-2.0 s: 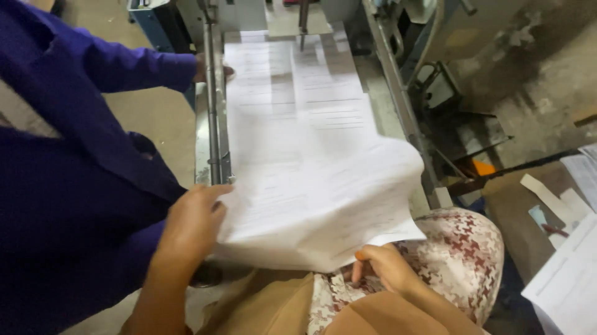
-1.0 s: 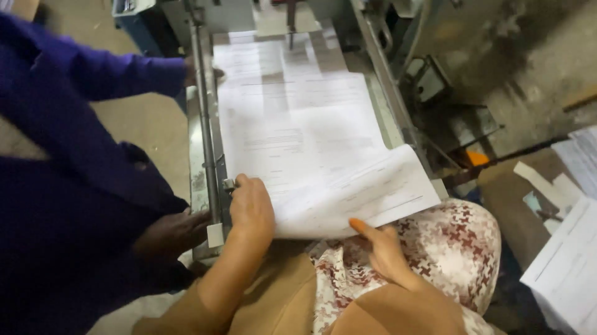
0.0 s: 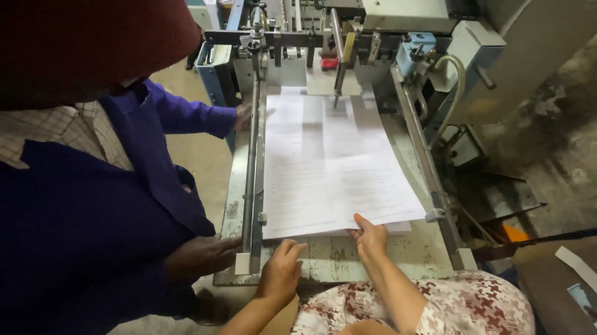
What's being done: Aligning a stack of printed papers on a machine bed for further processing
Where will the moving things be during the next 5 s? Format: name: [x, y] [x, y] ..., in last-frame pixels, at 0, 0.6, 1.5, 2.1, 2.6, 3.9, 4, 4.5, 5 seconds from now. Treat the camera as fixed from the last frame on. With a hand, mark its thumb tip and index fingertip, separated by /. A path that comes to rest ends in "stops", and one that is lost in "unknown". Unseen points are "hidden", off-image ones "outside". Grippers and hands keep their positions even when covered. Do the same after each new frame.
left hand: [296, 262]/[305, 243] [284, 229]/[263, 205] [284, 229]/[269, 220] [284, 228]/[265, 205] [285, 234]/[267, 205] [325, 233]/[344, 214] [322, 234]/[344, 214] stops
right hand: [355, 216]/[360, 216] [360, 215]/[362, 216] [366, 220]/[362, 226] [366, 226]/[359, 232] [365, 225]/[358, 231] [363, 223]/[356, 230] stops

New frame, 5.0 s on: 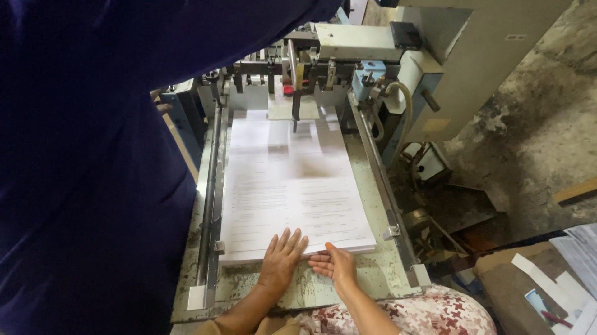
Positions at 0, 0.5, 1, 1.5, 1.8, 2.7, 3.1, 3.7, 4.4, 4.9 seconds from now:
left hand: [287, 258]/[307, 237] [290, 256]/[307, 237] [291, 257]/[307, 237] [307, 251]/[305, 235] [288, 245]/[300, 232] [297, 247]/[303, 241] [291, 250]/[304, 240] [282, 252]/[305, 242] stops
right hand: [326, 246]/[321, 250] [327, 245]/[319, 251] [328, 246]/[318, 252] [328, 243]/[319, 250] [320, 250]/[315, 246] [313, 259]/[314, 242] stops

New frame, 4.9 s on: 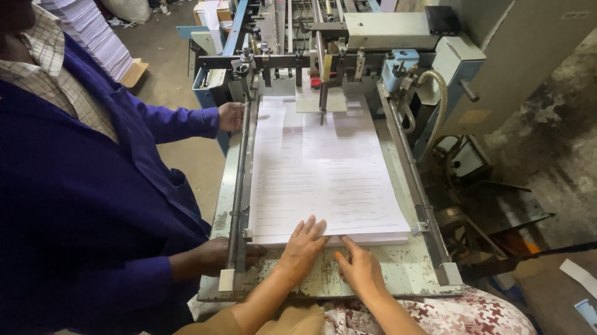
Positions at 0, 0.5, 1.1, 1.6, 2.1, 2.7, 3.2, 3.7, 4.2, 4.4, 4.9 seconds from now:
left hand: [306, 246]/[331, 236] [304, 245]/[331, 235] [305, 246]/[330, 235] [318, 245]/[327, 239] stops

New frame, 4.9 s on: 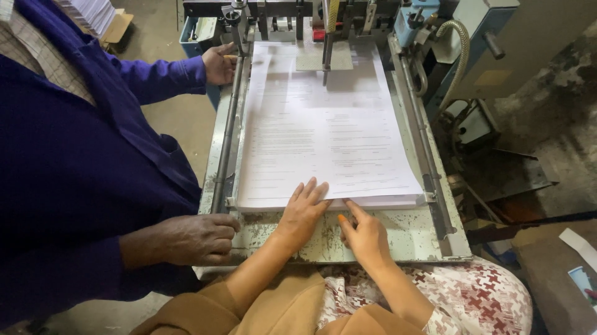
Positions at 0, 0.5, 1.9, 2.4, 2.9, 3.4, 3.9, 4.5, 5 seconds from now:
left hand: [319, 210]/[330, 204] [321, 209]/[331, 203] [322, 209]/[333, 202] [307, 208]/[335, 195] [305, 207]/[335, 195] [305, 204]/[336, 195] [306, 204]/[336, 195] [315, 206]/[336, 196] [320, 207]/[335, 197]
right hand: [342, 223]/[344, 205] [343, 222]/[344, 203] [344, 219]/[346, 203] [341, 216]/[349, 195] [343, 218]/[349, 194] [377, 227]/[381, 186] [430, 205]/[457, 149] [425, 195]/[421, 168] [422, 199]/[416, 178]

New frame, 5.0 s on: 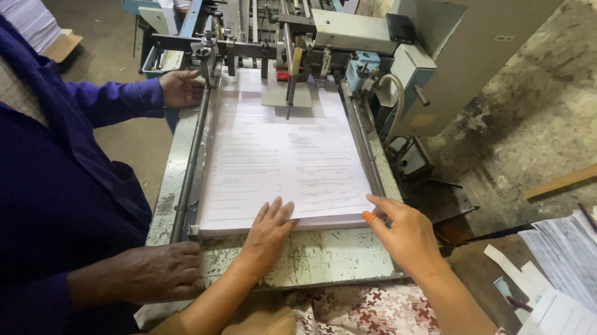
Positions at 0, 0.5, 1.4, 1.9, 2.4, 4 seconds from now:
left hand: [282, 233]/[297, 222] [281, 232]/[296, 224] [275, 231]/[300, 218] [275, 230]/[299, 219] [274, 230]/[299, 219] [290, 201]/[281, 189]
right hand: [373, 220]/[367, 202] [374, 217]/[368, 201] [366, 205]/[366, 189] [358, 214]/[358, 197] [352, 220]/[353, 201] unknown

